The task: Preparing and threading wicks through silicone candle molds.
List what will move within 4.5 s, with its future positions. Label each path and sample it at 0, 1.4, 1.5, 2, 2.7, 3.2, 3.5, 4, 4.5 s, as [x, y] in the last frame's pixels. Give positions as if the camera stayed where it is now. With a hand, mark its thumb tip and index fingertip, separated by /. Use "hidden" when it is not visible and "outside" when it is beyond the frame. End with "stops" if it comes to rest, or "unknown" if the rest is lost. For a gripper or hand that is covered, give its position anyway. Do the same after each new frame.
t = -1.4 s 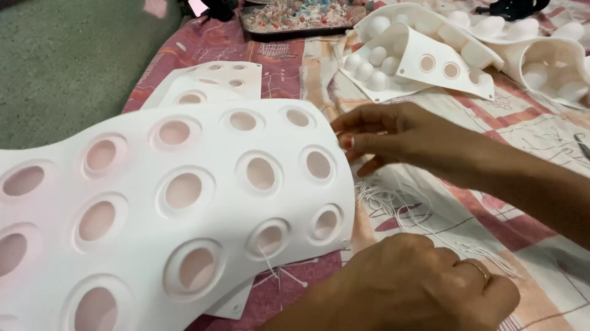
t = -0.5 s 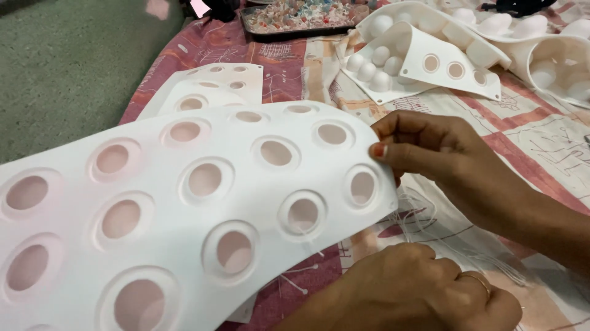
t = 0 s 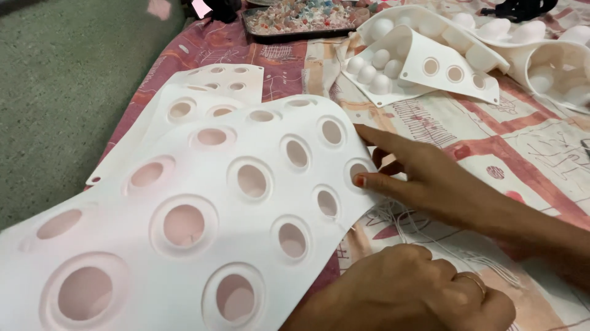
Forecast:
white silicone candle mold with pink stains: [189, 221] [184, 222] [184, 222] [186, 222] [164, 177] [184, 194] [185, 195] [189, 194] [192, 193]
short white wick: hidden [329, 210] [331, 208] [338, 199] [377, 173] hidden hidden hidden hidden
left hand: [472, 325]/[449, 309] [434, 299]/[414, 292] [421, 282]/[403, 279] [398, 258]/[392, 246] [308, 172]/[300, 178] [338, 236]/[327, 237] [336, 224]/[320, 239] [343, 233]/[352, 207] [350, 240]/[354, 217]
right hand: [363, 171]/[356, 136] [356, 212]/[346, 203] [355, 210]/[348, 200] [360, 193]/[354, 182] [387, 153]/[384, 150] [440, 194]/[424, 191] [413, 227]/[399, 217] [394, 220]/[391, 208] [407, 217]/[384, 201]

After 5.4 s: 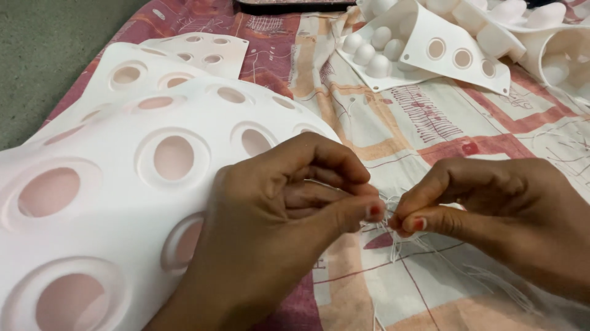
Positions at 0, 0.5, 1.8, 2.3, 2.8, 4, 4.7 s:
long metal needle: hidden [385, 174] [419, 224] [417, 228] [414, 232] hidden hidden
short white wick: [410, 237] [482, 142] [447, 228] [458, 245] [439, 239] [422, 268] [417, 267]
left hand: [371, 204]/[359, 180] [376, 186]/[391, 214] [386, 241]/[396, 233] [404, 255]/[401, 240] [400, 251]/[400, 236] [400, 259]/[391, 256] [393, 260]/[382, 244]
right hand: [418, 224]/[409, 218] [501, 101]/[487, 113] [442, 220]/[425, 215] [439, 226]/[427, 230] [442, 237]/[425, 211] [419, 236]/[415, 205] [416, 236]/[410, 203]

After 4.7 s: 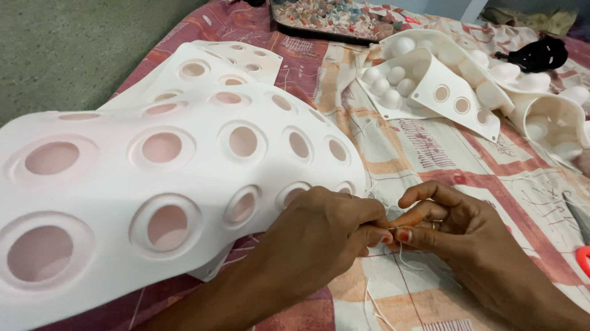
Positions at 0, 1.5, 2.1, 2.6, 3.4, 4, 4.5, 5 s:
white silicone candle mold with pink stains: [166, 179] [166, 179] [166, 179] [166, 179] [166, 179] [155, 185] [140, 195] [135, 211]
long metal needle: hidden [392, 226] [374, 211] [371, 190] [383, 177] [434, 176] [446, 186] [401, 248]
short white wick: [402, 254] [398, 242] [409, 223] [398, 193] [444, 196] [487, 198] [506, 184] [465, 284]
left hand: [387, 238]/[379, 228] [382, 241]/[372, 235] [438, 309]/[454, 188] unknown
right hand: [403, 234]/[401, 209] [411, 209]/[396, 211] [409, 207]/[398, 210] [405, 190]/[399, 190] [431, 188]/[422, 186] [498, 177]/[492, 175] [513, 187]/[507, 185] [467, 282]/[484, 261]

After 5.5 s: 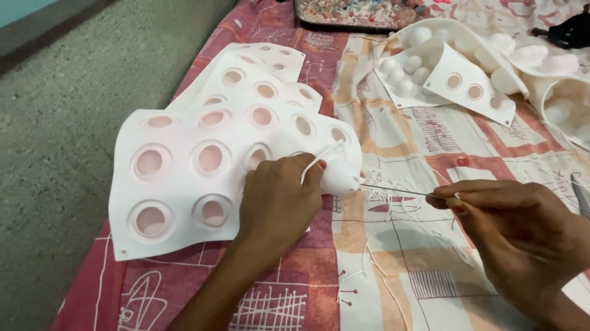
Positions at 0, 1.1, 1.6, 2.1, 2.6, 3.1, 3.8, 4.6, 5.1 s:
white silicone candle mold with pink stains: [217, 175] [206, 179] [209, 184] [208, 190] [212, 201] [221, 195] [240, 208] [226, 183] [232, 154]
long metal needle: [401, 190] [376, 179] [374, 185] [370, 186] [326, 162] hidden hidden [346, 215] [345, 214]
short white wick: [456, 204] [394, 191] [392, 195] [379, 189] [380, 203] [370, 190] hidden hidden hidden
left hand: [317, 164]/[315, 176] [323, 164]/[317, 170] [321, 161]/[322, 148] [329, 168]/[327, 155] [334, 169]/[329, 150] [339, 170]/[335, 157] [360, 189]/[357, 179] [352, 230]/[347, 189] [346, 241]/[348, 191]
right hand: [465, 202]/[473, 194] [400, 201]/[403, 197] [396, 201]/[399, 191] [379, 197]/[385, 189] [382, 192]/[380, 185] [372, 201]/[376, 192] [357, 218]/[359, 197] [358, 221]/[354, 209] [360, 225]/[356, 213]

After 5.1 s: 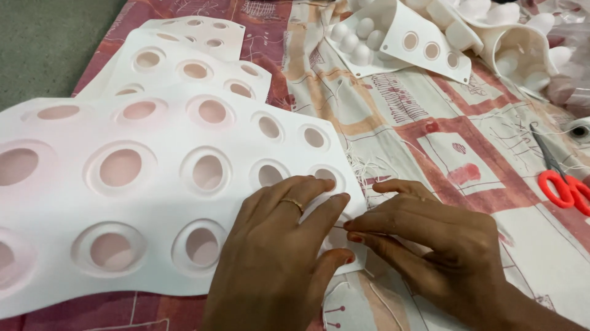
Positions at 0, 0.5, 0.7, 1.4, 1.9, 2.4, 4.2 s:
white silicone candle mold with pink stains: [166, 188] [176, 193] [175, 195] [165, 201] [146, 209] [125, 198] [160, 217]
long metal needle: [341, 227] [350, 229] [358, 232] [458, 199] [517, 155] [371, 158] hidden
left hand: [346, 261]/[340, 199] [345, 262]/[342, 201] [345, 263]/[342, 203] [345, 251]/[341, 205] [331, 225]/[336, 201] [227, 144]/[235, 142] [330, 232]/[330, 207]
right hand: [361, 238]/[355, 224] [379, 233]/[376, 224] [382, 235]/[382, 228] [468, 200]/[470, 196] [536, 156]/[526, 162] [390, 168]/[380, 156] unknown

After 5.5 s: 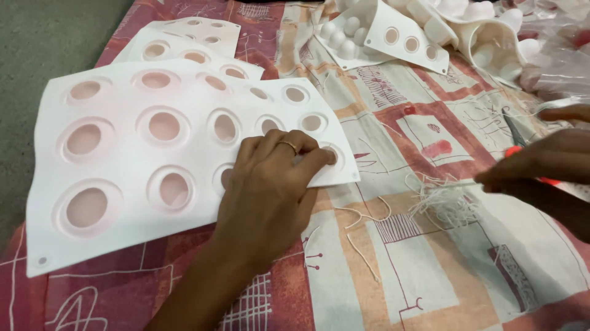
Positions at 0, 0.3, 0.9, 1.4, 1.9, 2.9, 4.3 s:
white silicone candle mold with pink stains: [180, 156] [197, 151] stops
long metal needle: [456, 186] [394, 135] [343, 161] [310, 154] [345, 208] [332, 212] [326, 207]
tangled bunch of white wicks: [444, 202] [444, 202] [444, 202] [444, 202] [444, 202] [423, 221] [441, 164]
short white wick: hidden hidden hidden [414, 177] [370, 204] [374, 185] [359, 161]
left hand: [309, 182]/[325, 157] [348, 187]/[343, 151] [330, 156]/[334, 150] [313, 143]/[313, 120] [374, 210]/[360, 199] [352, 190]/[349, 184] [340, 170]/[341, 164]
right hand: [416, 172]/[406, 155] [420, 136]/[411, 129] [380, 167]/[370, 146] [420, 191]/[410, 164] [383, 215]/[380, 196] [425, 235]/[393, 204] [380, 253]/[363, 245]

